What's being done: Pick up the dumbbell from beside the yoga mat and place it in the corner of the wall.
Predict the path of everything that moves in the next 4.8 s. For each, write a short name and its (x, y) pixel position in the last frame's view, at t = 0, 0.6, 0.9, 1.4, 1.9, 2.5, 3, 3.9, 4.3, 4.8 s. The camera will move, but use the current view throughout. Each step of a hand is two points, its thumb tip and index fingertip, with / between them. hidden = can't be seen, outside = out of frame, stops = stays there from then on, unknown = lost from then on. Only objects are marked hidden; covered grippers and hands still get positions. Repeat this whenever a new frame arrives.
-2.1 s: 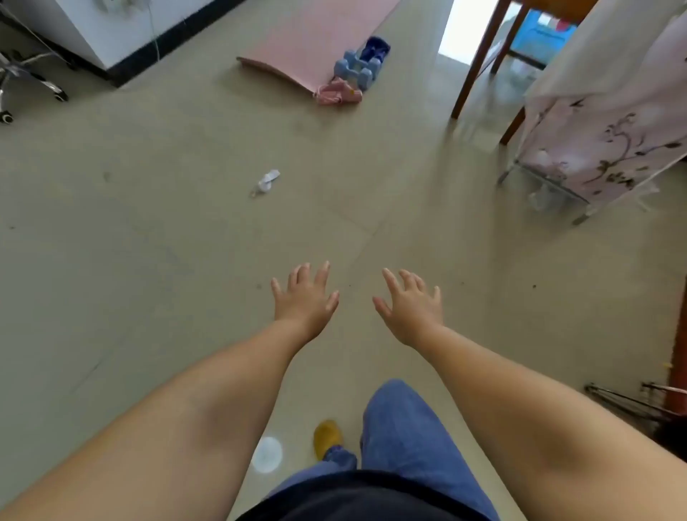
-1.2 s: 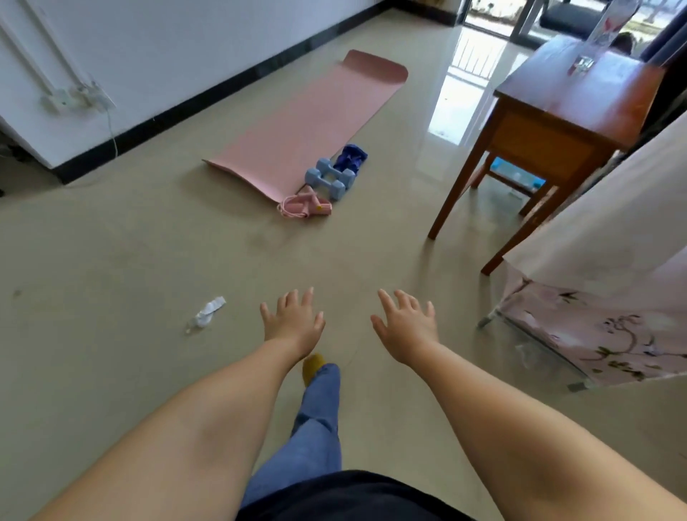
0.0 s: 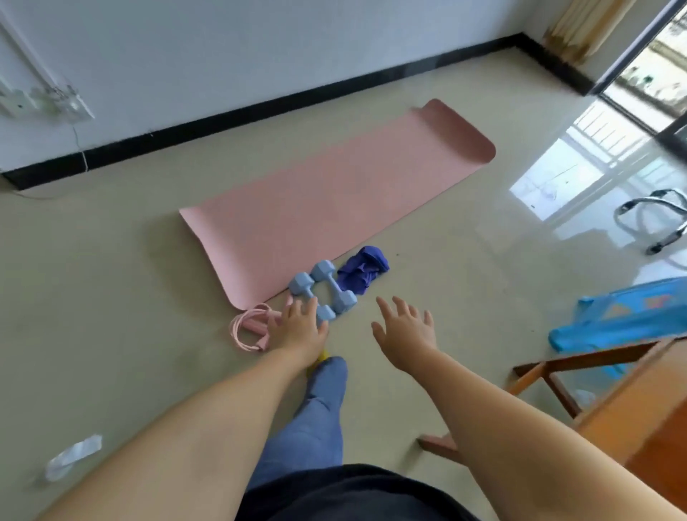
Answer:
light blue dumbbell: (311, 298) (311, 298) (311, 298) (312, 303) (312, 287) (340, 204) (404, 176) (556, 88) (593, 55) (587, 29)
light blue dumbbell: (334, 286) (334, 286) (334, 286) (334, 286) (346, 262) (407, 193) (505, 187) (662, 105) (675, 79) (667, 44)
left hand: (322, 317)/(311, 293) (319, 232)/(304, 226) (319, 264)/(306, 263) (316, 296)/(314, 299) (315, 279)/(315, 279) (350, 188)/(351, 188) (425, 162)/(425, 163) (583, 74)/(583, 75) (620, 37)/(619, 37) (612, 9)/(613, 8)
right hand: (375, 318)/(381, 292) (351, 229)/(347, 220) (334, 251)/(330, 247) (328, 287)/(331, 288) (338, 263)/(340, 261) (394, 187)/(401, 185) (494, 174)/(501, 173) (660, 88)/(662, 90) (675, 60)/(675, 61) (669, 26)/(671, 26)

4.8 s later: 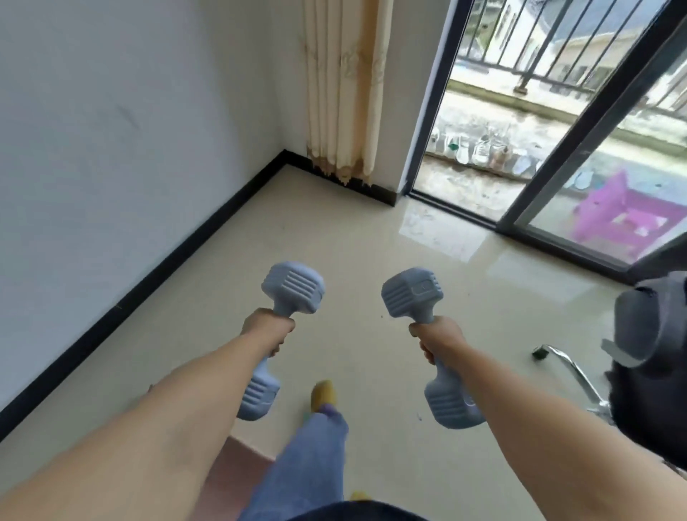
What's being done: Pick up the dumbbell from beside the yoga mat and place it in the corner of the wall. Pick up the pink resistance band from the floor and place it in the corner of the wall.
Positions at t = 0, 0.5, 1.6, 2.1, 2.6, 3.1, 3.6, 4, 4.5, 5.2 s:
light blue dumbbell: (273, 339) (304, 209) (350, 242) (354, 239) (359, 235) (359, 235) (359, 235) (359, 235) hidden hidden
light blue dumbbell: (434, 348) (413, 205) (378, 230) (381, 227) (378, 227) (378, 227) (378, 227) (378, 227) hidden hidden
left hand: (285, 327)/(283, 333) (317, 168)/(315, 168) (362, 211)/(362, 210) (369, 207)/(364, 210) (376, 164)/(376, 160) (369, 101)/(366, 91) (353, 96)/(339, 90) (295, 117)/(274, 123) (334, 305)/(315, 329) outside
right hand: (417, 333)/(420, 338) (402, 185)/(403, 184) (376, 216)/(376, 215) (377, 211)/(378, 212) (389, 167)/(396, 165) (387, 103)/(394, 98) (372, 90)/(368, 83) (316, 100)/(300, 94) (327, 265)/(298, 273) outside

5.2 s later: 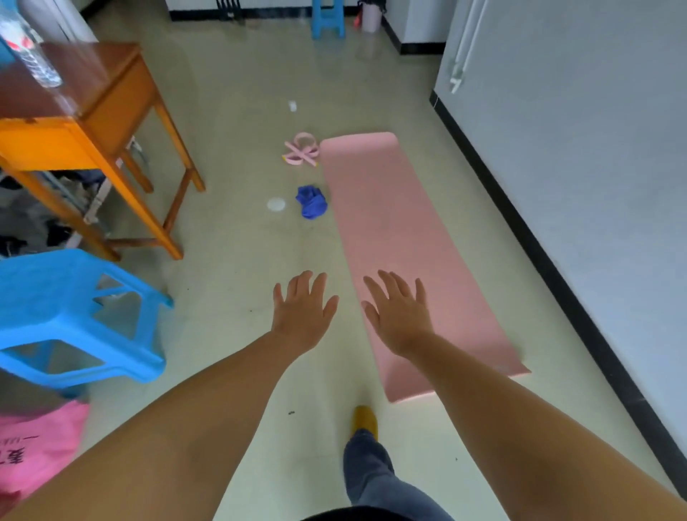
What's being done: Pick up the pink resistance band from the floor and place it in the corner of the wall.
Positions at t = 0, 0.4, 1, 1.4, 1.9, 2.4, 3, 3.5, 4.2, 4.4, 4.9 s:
pink resistance band: (302, 150) (302, 150) (302, 150) (302, 150) (302, 150) (302, 150) (302, 150) (302, 150) (315, 52) (318, 33) (306, 34)
left hand: (332, 294)/(320, 271) (274, 203)/(262, 193) (224, 105)/(219, 100) (236, 52)/(232, 48) (237, 30)/(237, 26) (270, 47)/(273, 48) (294, 129)/(291, 131) (299, 145)/(296, 148) (313, 47)/(310, 52) (318, 29)/(315, 36) (315, 29)/(316, 39)
right hand: (365, 297)/(368, 273) (312, 194)/(311, 189) (263, 108)/(264, 100) (270, 57)/(271, 52) (264, 40)/(268, 34) (290, 58)/(297, 58) (301, 139)/(308, 143) (304, 151)/(304, 158) (318, 52)/(320, 62) (319, 32)/(315, 41) (294, 32)/(290, 43)

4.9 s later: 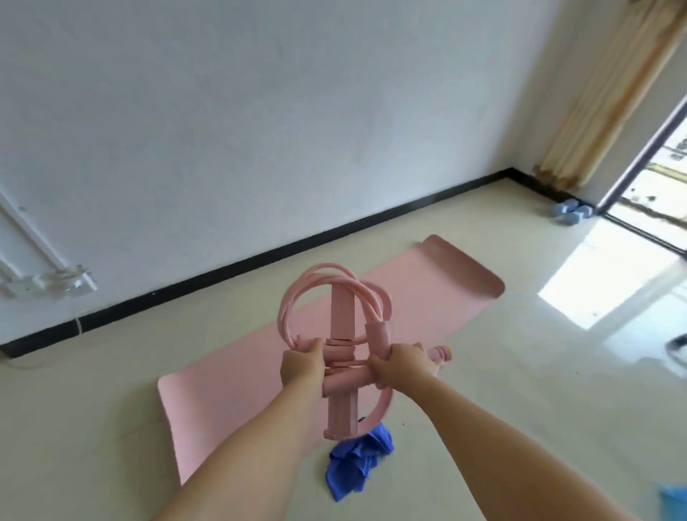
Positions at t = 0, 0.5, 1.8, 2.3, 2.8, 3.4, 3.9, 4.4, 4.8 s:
pink resistance band: (341, 350) (562, 333) (600, 206) (584, 170) (569, 152) (553, 167) (527, 208) (528, 216) (532, 215)
left hand: (316, 338)/(310, 352) (558, 311)/(541, 324) (609, 178)/(600, 184) (594, 142)/(586, 150) (580, 126)/(573, 131) (561, 140)/(557, 143) (534, 186)/(532, 188) (533, 191)/(531, 194) (540, 149)/(534, 152)
right hand: (376, 356)/(379, 376) (631, 343)/(629, 368) (658, 186)/(658, 198) (629, 150)/(632, 157) (607, 130)/(610, 134) (580, 142)/(583, 147) (548, 189)/(550, 192) (546, 196)/(549, 200) (544, 152)/(544, 155)

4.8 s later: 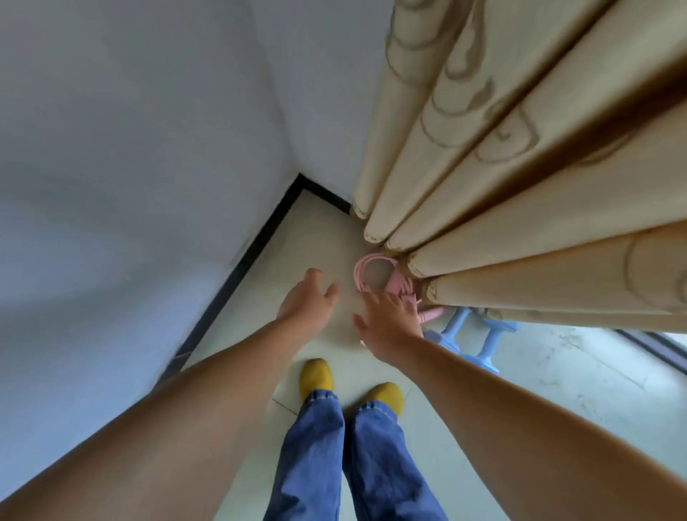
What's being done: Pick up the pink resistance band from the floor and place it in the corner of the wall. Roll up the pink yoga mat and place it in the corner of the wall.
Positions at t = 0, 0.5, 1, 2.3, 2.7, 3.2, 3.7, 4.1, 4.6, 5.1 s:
left hand: (335, 281)/(320, 273) outside unknown
right hand: (353, 310)/(361, 289) outside unknown

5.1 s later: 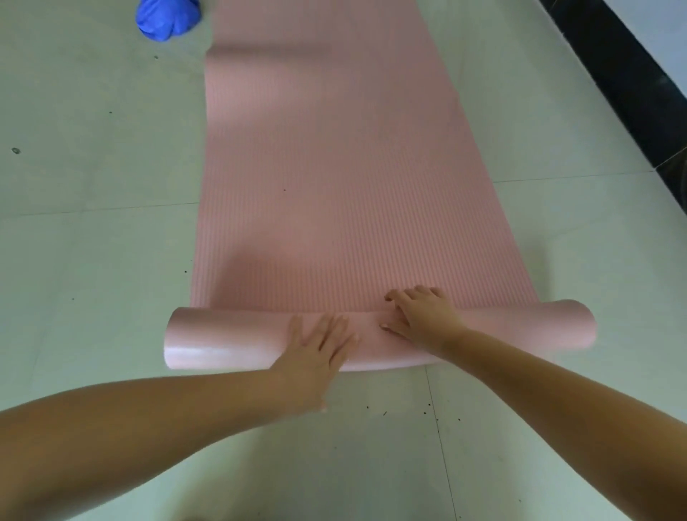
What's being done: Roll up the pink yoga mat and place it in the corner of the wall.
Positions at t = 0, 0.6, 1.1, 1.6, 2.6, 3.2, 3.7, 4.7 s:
pink yoga mat: (349, 193) (339, 166) (329, 145) (308, 158) (319, 141) (300, 183) (309, 189) (310, 162)
left hand: (334, 394)/(354, 325) (330, 328)/(340, 281) (300, 330)/(327, 306) (290, 366)/(315, 351) (302, 292)/(327, 250) (287, 403)/(326, 368) (303, 335)/(309, 291) (285, 363)/(306, 300)
right hand: (384, 315)/(387, 297) (390, 305)/(372, 274) (377, 315)/(372, 311) (368, 359)/(358, 344) (373, 286)/(360, 256) (374, 392)/(358, 374) (361, 316)/(362, 278) (365, 313)/(345, 298)

